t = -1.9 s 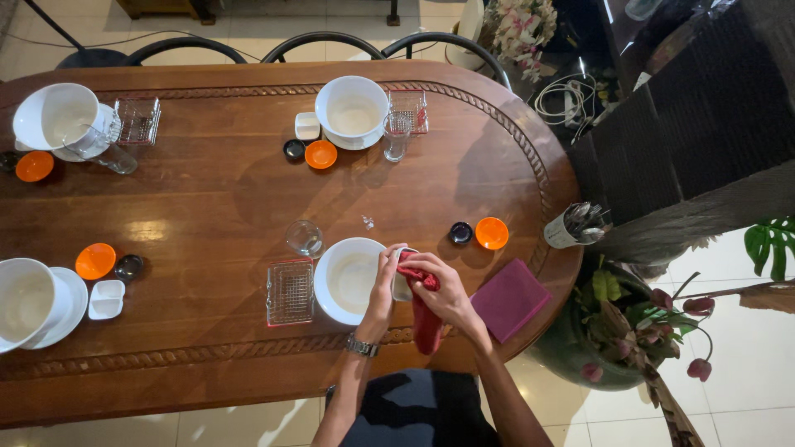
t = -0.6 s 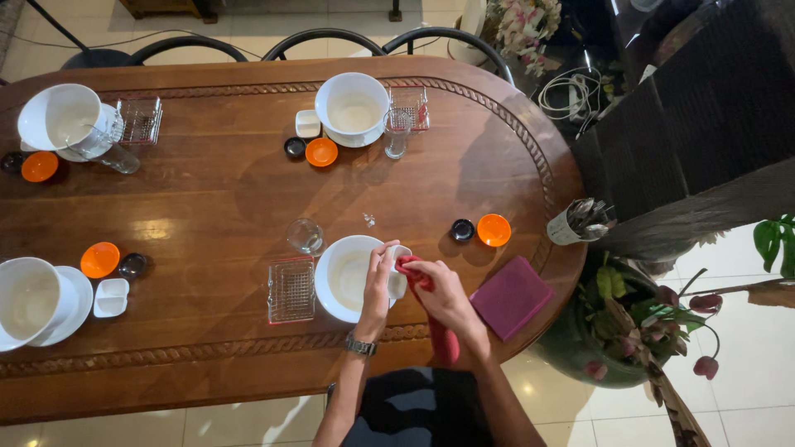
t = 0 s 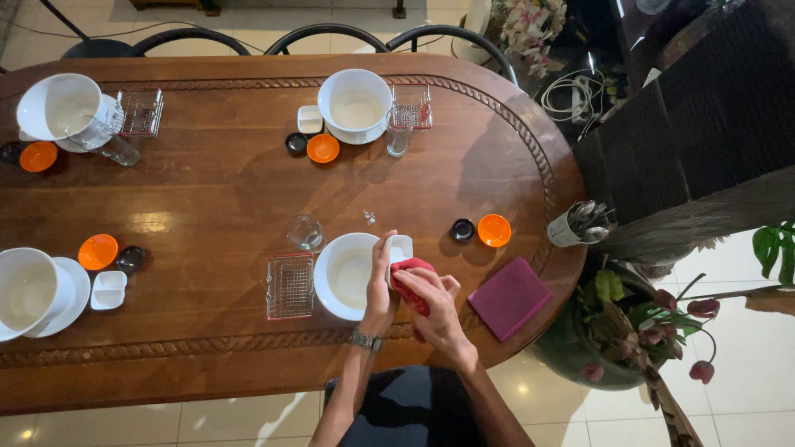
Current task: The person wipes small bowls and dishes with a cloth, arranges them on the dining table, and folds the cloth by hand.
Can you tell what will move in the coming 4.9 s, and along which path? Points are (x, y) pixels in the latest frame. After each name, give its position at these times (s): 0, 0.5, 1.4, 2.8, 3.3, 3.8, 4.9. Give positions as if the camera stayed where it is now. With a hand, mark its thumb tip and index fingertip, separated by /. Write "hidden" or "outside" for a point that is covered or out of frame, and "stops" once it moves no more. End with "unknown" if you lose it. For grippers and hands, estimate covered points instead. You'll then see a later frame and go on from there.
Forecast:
red cloth: (414, 283) (414, 308) (408, 285) (423, 283) (420, 265) (421, 260) (422, 275)
right hand: (413, 306)/(399, 276) (411, 297)/(407, 271) (414, 306)/(401, 265) (416, 287)/(420, 248) (387, 293)/(384, 257) (387, 285)/(399, 236) (413, 279)/(434, 235)

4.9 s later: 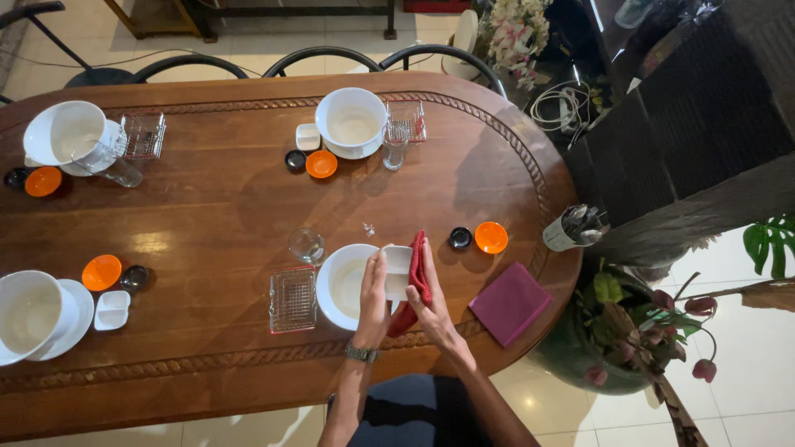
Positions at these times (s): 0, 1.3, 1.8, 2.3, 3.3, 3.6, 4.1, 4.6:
left hand: (380, 257)/(392, 248) (400, 266)/(386, 242) (409, 275)/(400, 252) (408, 275)/(401, 248) (400, 275)/(394, 252) (391, 267)/(374, 241) (398, 275)/(389, 243) (405, 281)/(407, 259)
right hand: (407, 286)/(426, 243) (417, 305)/(422, 247) (416, 299)/(431, 239) (417, 294)/(426, 245) (419, 302)/(415, 252) (407, 301)/(410, 251) (414, 301)/(416, 247) (419, 300)/(413, 248)

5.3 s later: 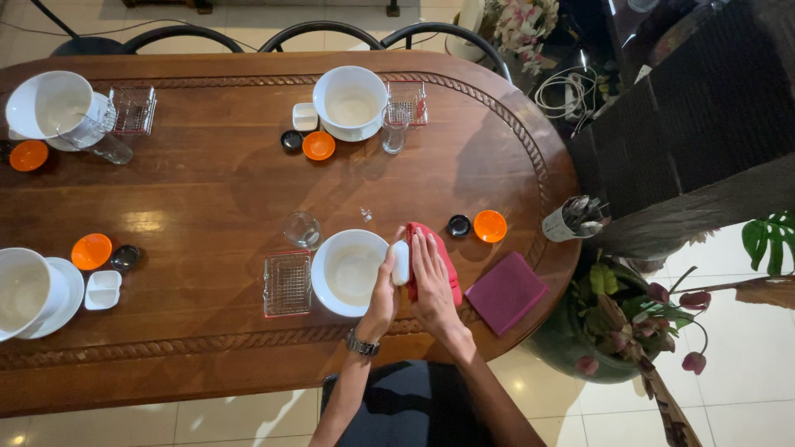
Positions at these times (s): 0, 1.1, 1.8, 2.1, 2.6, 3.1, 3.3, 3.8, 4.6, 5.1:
white divided sauce dish: (400, 262) (399, 263) (401, 262) (398, 258) (400, 260) (401, 260) (405, 263) (406, 246) hidden hidden
red cloth: (434, 258) (411, 259) (413, 264) (410, 264) (410, 260) (411, 261) (418, 277) (420, 284) (427, 255) (421, 259)
left hand: (387, 254)/(403, 231) (390, 252)/(405, 246) (391, 252)/(407, 246) (383, 249)/(402, 237) (387, 249)/(404, 243) (389, 248)/(406, 241) (392, 253)/(411, 239) (403, 252)/(404, 228) (401, 253)/(411, 245) (397, 255)/(402, 246)
right hand: (418, 288)/(417, 236) (416, 288)/(411, 238) (416, 292)/(413, 240) (410, 286)/(420, 238) (410, 281)/(435, 237) (413, 287)/(416, 235) (425, 285)/(429, 227) (420, 308)/(423, 239) (413, 290)/(416, 239) (409, 307)/(408, 249)

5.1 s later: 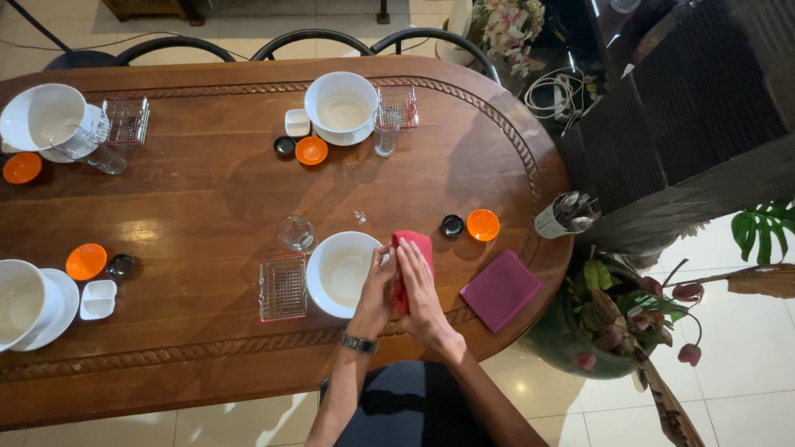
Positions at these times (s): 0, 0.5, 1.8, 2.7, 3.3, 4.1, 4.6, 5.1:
white divided sauce dish: hidden (405, 263) (398, 259) (406, 231) (410, 228) (405, 221) stops
red cloth: (414, 258) (418, 275) (417, 262) (461, 283) (444, 292) (468, 289) (484, 267) (438, 270)
small orange bowl: (482, 225) (482, 225) (482, 225) (482, 225) (482, 225) (485, 223) (461, 208) (419, 240)
left hand: (391, 255)/(396, 246) (391, 256)/(393, 231) (382, 251)/(390, 231) (423, 242)/(395, 208) (406, 241)/(414, 208) (475, 249)/(484, 210) (462, 238)/(456, 194) (434, 274)/(414, 220)
right hand: (403, 306)/(401, 249) (417, 279)/(421, 229) (418, 288)/(421, 238) (471, 269)/(470, 255) (456, 275)/(453, 271) (486, 285)/(484, 278) (494, 272)/(500, 263) (438, 266)/(439, 259)

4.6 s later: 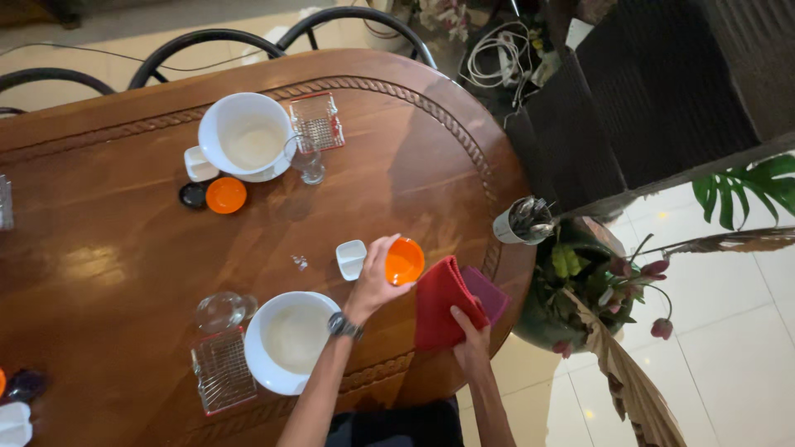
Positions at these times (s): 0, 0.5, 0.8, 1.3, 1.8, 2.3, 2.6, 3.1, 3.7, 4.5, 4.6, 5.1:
red cloth: (443, 304) (387, 339) (354, 349) (344, 340) (356, 336) (351, 343) (347, 355) (325, 361) (329, 356) (332, 342) (330, 347) (337, 345)
small orange bowl: (402, 261) (352, 334) (326, 337) (310, 343) (312, 344) (307, 333) (313, 340) (296, 345) (295, 336) (301, 333) stops
left hand: (413, 282)/(397, 236) (379, 356)/(346, 299) (346, 345)/(319, 301) (316, 355)/(316, 310) (316, 355)/(315, 312) (304, 351)/(297, 308) (335, 356)/(313, 303) (317, 356)/(294, 310) (295, 350)/(293, 310) (309, 349)/(298, 311) (307, 349)/(299, 312) (306, 349)/(305, 311)
right hand: (455, 310)/(461, 296) (386, 337)/(386, 325) (355, 345)/(343, 326) (333, 355)/(324, 334) (340, 351)/(335, 326) (344, 366)/(326, 349) (364, 334)/(342, 323) (318, 401)/(308, 349) (326, 396)/(315, 353) (325, 371)/(312, 335) stops

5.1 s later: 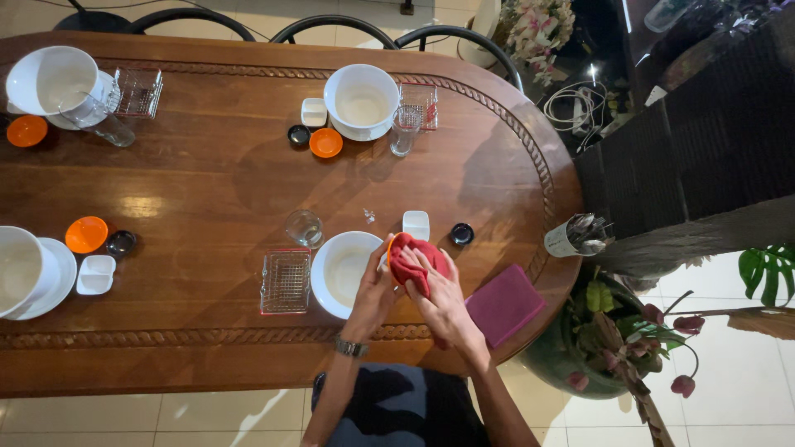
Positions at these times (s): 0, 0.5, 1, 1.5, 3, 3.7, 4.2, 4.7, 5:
red cloth: (419, 264) (418, 273) (420, 297) (425, 312) (411, 266) (414, 272) (413, 278) (425, 297) (426, 291)
small orange bowl: (393, 252) (397, 250) (412, 247) (393, 252) (390, 256) (387, 255) (385, 254) (392, 256) (382, 260)
right hand: (408, 284)/(404, 252) (413, 290)/(402, 272) (417, 290)/(414, 262) (409, 284)/(408, 283) (423, 275)/(414, 243) (416, 288)/(413, 252) (410, 285)/(403, 273) (449, 274)/(425, 272) (443, 284)/(430, 273)

